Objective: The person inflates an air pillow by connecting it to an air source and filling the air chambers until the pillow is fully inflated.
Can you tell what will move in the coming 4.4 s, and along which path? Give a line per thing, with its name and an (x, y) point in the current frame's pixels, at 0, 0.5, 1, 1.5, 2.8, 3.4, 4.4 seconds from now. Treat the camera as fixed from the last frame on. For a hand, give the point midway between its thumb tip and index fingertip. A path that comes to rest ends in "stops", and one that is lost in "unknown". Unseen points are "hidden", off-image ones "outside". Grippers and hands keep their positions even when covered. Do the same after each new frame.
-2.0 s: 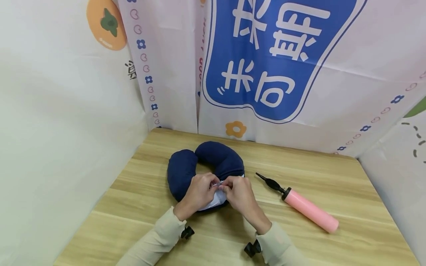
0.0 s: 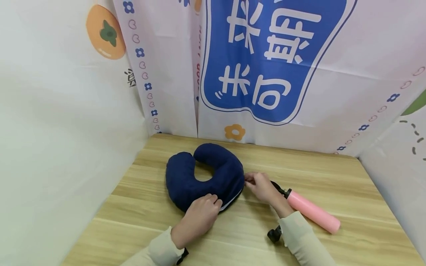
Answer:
navy U-shaped neck pillow: (206, 183) (203, 180) (201, 180) (207, 174) (213, 176) (212, 169) (215, 169)
left hand: (211, 206) (198, 201) (194, 206) (186, 187) (209, 209) (208, 196) (200, 193)
right hand: (236, 181) (240, 183) (229, 184) (229, 192) (209, 210) (212, 189) (212, 188)

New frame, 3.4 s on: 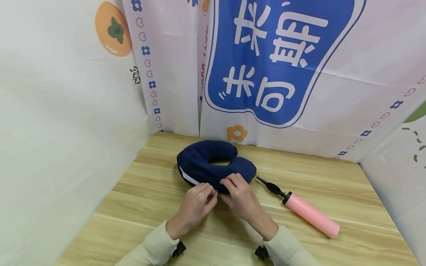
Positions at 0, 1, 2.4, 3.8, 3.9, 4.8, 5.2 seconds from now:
navy U-shaped neck pillow: (214, 169) (217, 169) (222, 171) (217, 186) (217, 188) stops
left hand: (209, 196) (202, 192) (195, 189) (169, 193) (170, 195) (169, 193) (174, 186)
right hand: (214, 189) (214, 188) (217, 188) (218, 205) (226, 201) (244, 177) (242, 186)

